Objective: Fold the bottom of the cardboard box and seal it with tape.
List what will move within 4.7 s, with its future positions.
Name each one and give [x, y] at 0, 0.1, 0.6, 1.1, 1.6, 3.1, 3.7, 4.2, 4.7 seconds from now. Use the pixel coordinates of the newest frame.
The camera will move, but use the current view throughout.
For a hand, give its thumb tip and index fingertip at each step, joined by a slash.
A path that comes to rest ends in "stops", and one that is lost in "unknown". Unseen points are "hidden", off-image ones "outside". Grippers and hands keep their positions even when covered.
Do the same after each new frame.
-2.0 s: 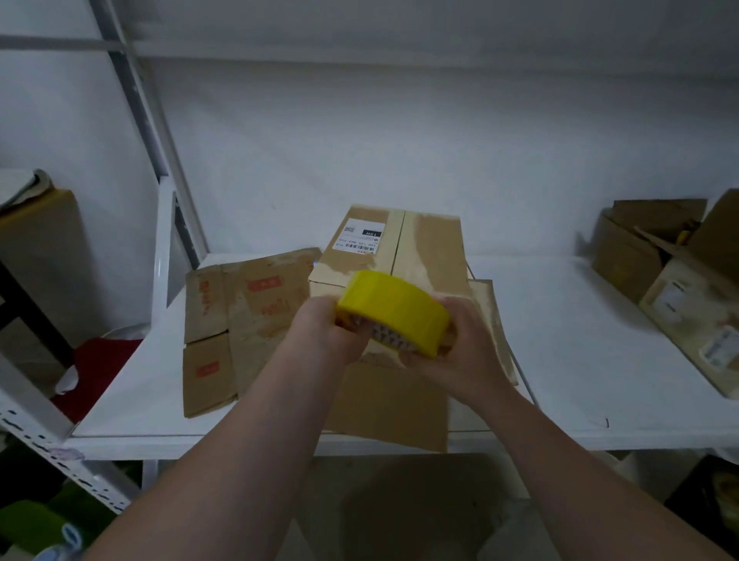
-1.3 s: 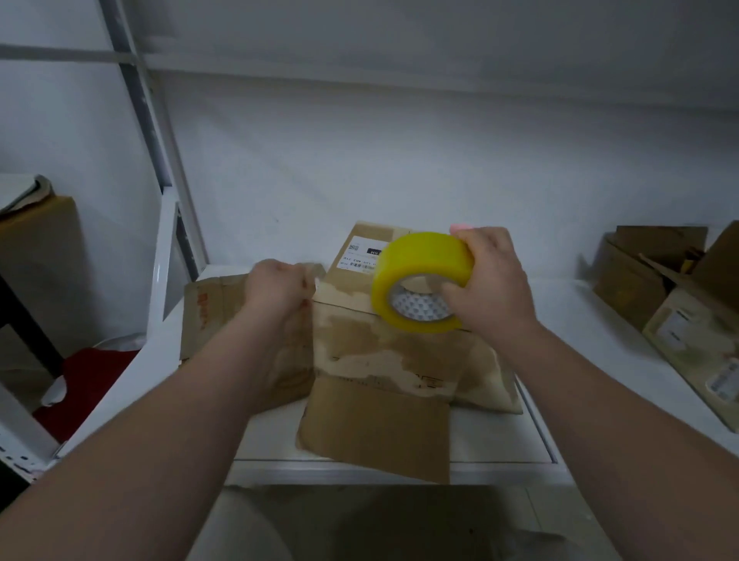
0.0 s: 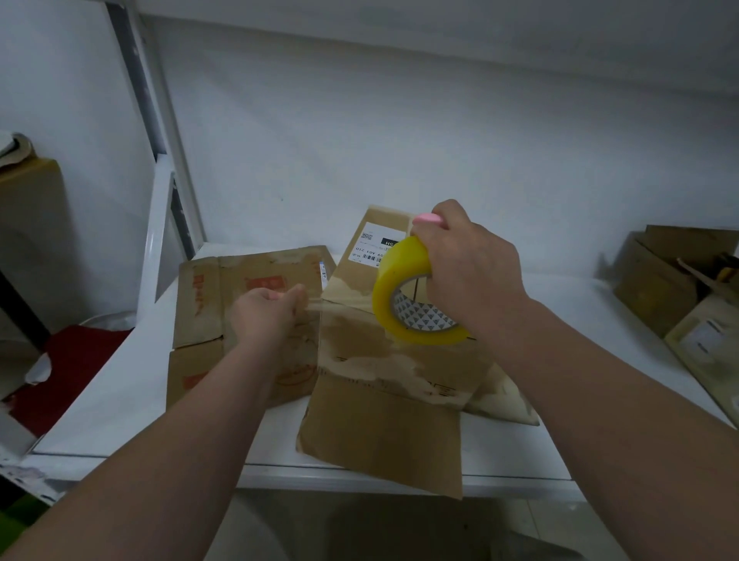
cardboard box with white shipping label: [372, 324] [372, 324] [372, 324] [372, 324] [392, 346] [421, 316] [424, 301] [428, 311] [421, 318]
yellow tape roll: [420, 291] [421, 292] [422, 292] [423, 291] [425, 290] [553, 378] [544, 388] [548, 408] [532, 450]
small pink cutter: [428, 219] [429, 219] [430, 220] [431, 219] [479, 254] [540, 312] [532, 322] [541, 339] [533, 367]
left hand: [301, 284]/[288, 303] [306, 292]/[293, 311] [313, 333]/[315, 345] [331, 321]/[344, 303] [366, 337]/[371, 292] [372, 353]/[379, 279] [471, 382]/[487, 309] [506, 395]/[528, 334] [477, 380]/[522, 360]
right hand: [441, 268]/[423, 233] [440, 269]/[424, 233] [436, 269]/[421, 231] [435, 268]/[420, 229] [451, 300]/[463, 245] [560, 358]/[533, 314] [546, 359]/[526, 325] [543, 374]/[531, 340] [521, 419]/[526, 380]

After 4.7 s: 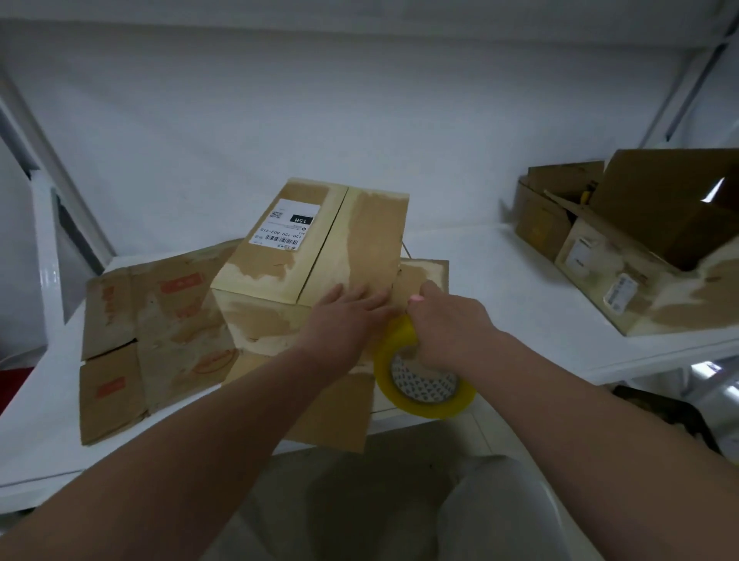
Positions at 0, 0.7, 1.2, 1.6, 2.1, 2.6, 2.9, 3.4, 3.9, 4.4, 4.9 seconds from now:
cardboard box with white shipping label: [312, 278] [337, 255] [407, 256] [407, 256] [424, 253] [430, 259] [430, 258] [429, 253] [424, 259] [417, 259] [427, 260]
yellow tape roll: [424, 368] [428, 387] [364, 345] [321, 338] [316, 334] [329, 328] [327, 332] [340, 355] [341, 350] [346, 360] [345, 359]
small pink cutter: [416, 300] hidden hidden hidden [369, 249] [365, 244] stops
left hand: [375, 322]/[409, 296] [354, 305]/[405, 286] [325, 294]/[310, 283] [339, 296]/[345, 302] [341, 299]/[345, 295] [346, 289]/[343, 291] [352, 286]/[330, 287] [354, 304]/[332, 310] [355, 305]/[330, 306] [351, 317]/[354, 321] [345, 314]/[343, 315]
right hand: [411, 344]/[414, 312] [416, 366]/[424, 339] [339, 319]/[374, 311] [347, 304]/[352, 302] [363, 279]/[352, 252] [353, 275]/[348, 243] [352, 278]/[350, 249] [331, 273]/[358, 260] [332, 289]/[358, 255] [333, 287]/[359, 258] [351, 256]/[358, 260]

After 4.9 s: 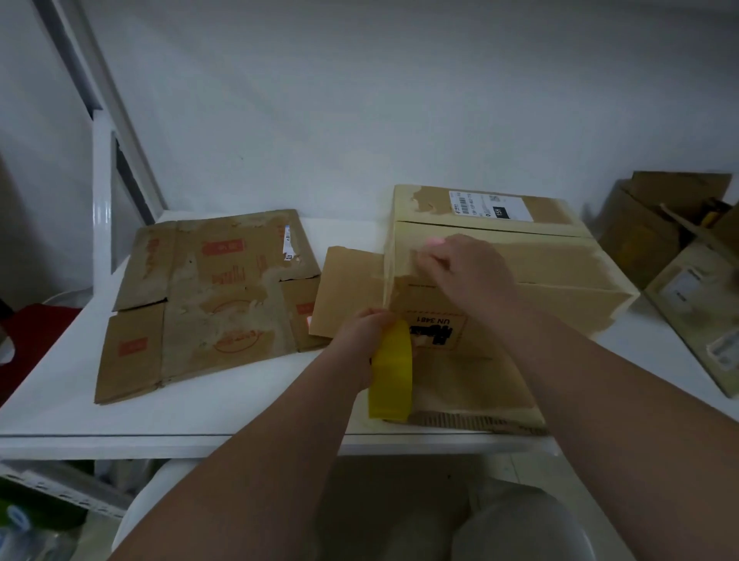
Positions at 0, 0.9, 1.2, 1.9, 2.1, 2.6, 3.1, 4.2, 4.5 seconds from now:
cardboard box with white shipping label: [520, 278] [499, 282] [499, 282] [499, 282] [499, 282] [504, 284] [501, 293] stops
yellow tape roll: [390, 369] [389, 369] [388, 369] [386, 367] [384, 367] [372, 379] [342, 398] [345, 411] [346, 411]
small pink cutter: [433, 243] [394, 303] [397, 303] [423, 294] [427, 243] [415, 272] [402, 303] [378, 337] [378, 338]
left hand: [398, 318]/[395, 318] [395, 313]/[396, 313] [401, 311]/[399, 315] [392, 316]/[391, 316] [393, 317]/[393, 317] [390, 327]/[392, 328] [357, 350]/[366, 340] [343, 357]/[348, 339] [344, 353]/[348, 331]
right hand: [419, 255]/[424, 260] [382, 291]/[394, 292] [394, 302]/[408, 305] [420, 289]/[422, 283] [423, 253]/[412, 245] [390, 291]/[402, 257] [381, 315]/[383, 305] [356, 337]/[358, 355] [355, 337]/[357, 358]

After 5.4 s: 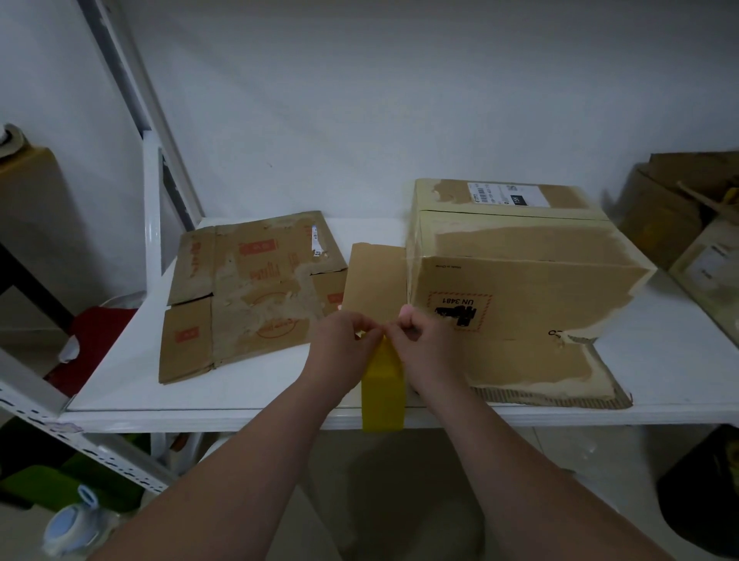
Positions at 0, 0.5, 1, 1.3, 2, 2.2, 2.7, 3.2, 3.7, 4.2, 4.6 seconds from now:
cardboard box with white shipping label: [520, 278] [520, 278] [520, 278] [520, 278] [520, 278] [520, 278] [520, 278] [520, 278] [526, 274] [547, 264] [558, 262]
yellow tape roll: [383, 382] [349, 355] [222, 325] [231, 327] stops
small pink cutter: [406, 312] [361, 305] [321, 299] [325, 299] [345, 286] [359, 279] [321, 348] [338, 357] [338, 357] hidden hidden
left hand: [381, 322]/[382, 325] [345, 297]/[347, 299] [274, 312]/[276, 313] [302, 305]/[309, 297] [326, 302]/[329, 296] [336, 302]/[340, 289] [292, 320]/[295, 312] [409, 244]/[407, 233] [426, 244]/[422, 234] [450, 239]/[442, 248] [458, 250]/[462, 257]
right hand: [387, 321]/[397, 339] [383, 310]/[377, 310] [310, 311]/[297, 307] [317, 316]/[302, 314] [337, 301]/[320, 292] [357, 292]/[332, 286] [321, 349]/[322, 340] [455, 235]/[447, 216] [438, 257]/[441, 229] [456, 284]/[478, 255] [494, 282]/[496, 258]

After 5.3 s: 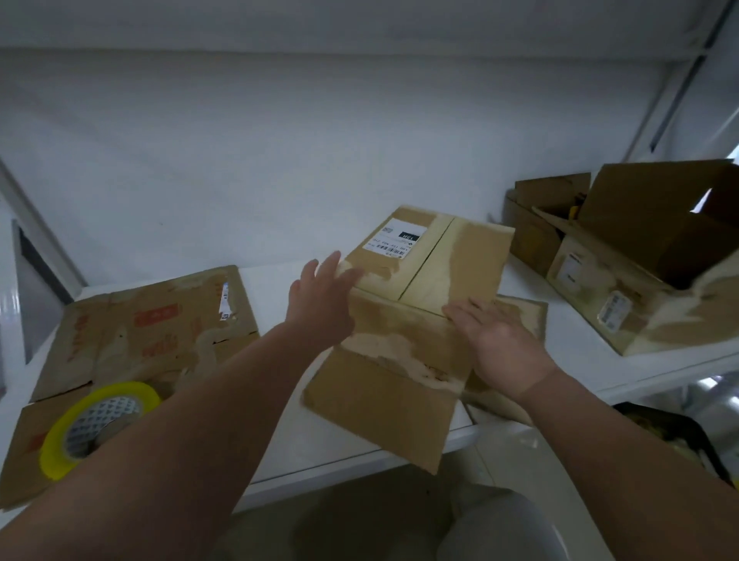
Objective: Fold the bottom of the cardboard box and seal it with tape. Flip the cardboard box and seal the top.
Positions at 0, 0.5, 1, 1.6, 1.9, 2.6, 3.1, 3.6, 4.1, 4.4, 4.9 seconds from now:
cardboard box with white shipping label: [416, 301] [436, 308] [438, 302] [439, 301] [425, 301] [398, 306] [396, 314] [405, 312] [405, 307] [408, 312] [416, 307]
left hand: [348, 315]/[359, 263] [344, 339]/[376, 308] [364, 337]/[386, 282] [362, 333]/[376, 305] [336, 335]/[362, 315] [393, 327]/[385, 295] [392, 335]/[381, 285] [365, 341]/[384, 291] [330, 345]/[371, 297] [373, 353]/[399, 318] [331, 274]/[325, 261]
right hand: [482, 340]/[443, 301] [415, 331]/[421, 297] [415, 326]/[421, 291] [415, 322]/[419, 289] [404, 323]/[405, 287] [393, 327]/[385, 298] [391, 342]/[394, 293] [458, 343]/[450, 296] [489, 338]/[461, 295] [517, 309]/[494, 296] [418, 313]/[459, 300]

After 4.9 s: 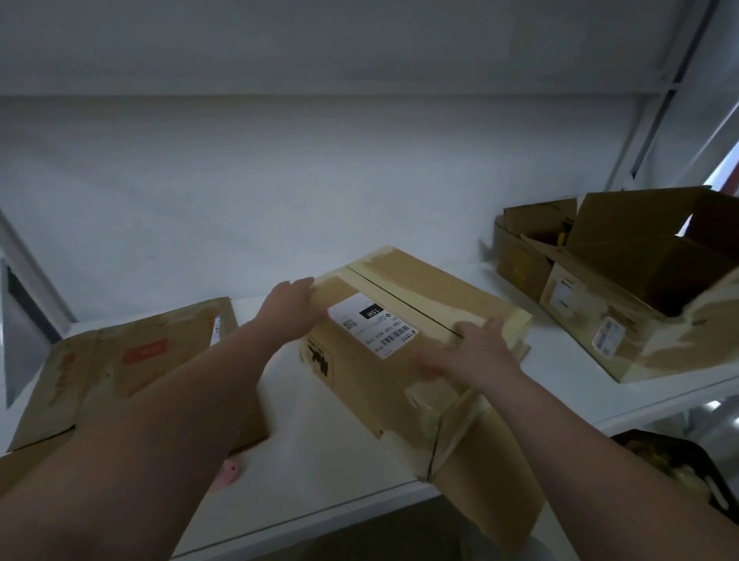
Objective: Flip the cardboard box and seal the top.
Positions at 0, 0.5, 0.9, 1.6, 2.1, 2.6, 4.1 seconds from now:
cardboard box with white shipping label: [410, 341] [398, 332] [388, 329] [419, 327] [410, 314] [404, 344] [385, 368]
yellow tape roll: [76, 482] [76, 482] [76, 482] [76, 482] [76, 482] [76, 482] [181, 421]
left hand: [323, 309]/[317, 296] [327, 305]/[299, 305] [304, 306]/[300, 302] [338, 308]/[348, 277] [338, 343]/[347, 284] [356, 344]/[336, 348] [214, 373]/[208, 338]
right hand: [411, 349]/[452, 333] [409, 377]/[431, 316] [437, 360]/[428, 309] [414, 338]/[441, 311] [397, 366]/[403, 320] [459, 373]/[476, 304] [182, 449]/[224, 360]

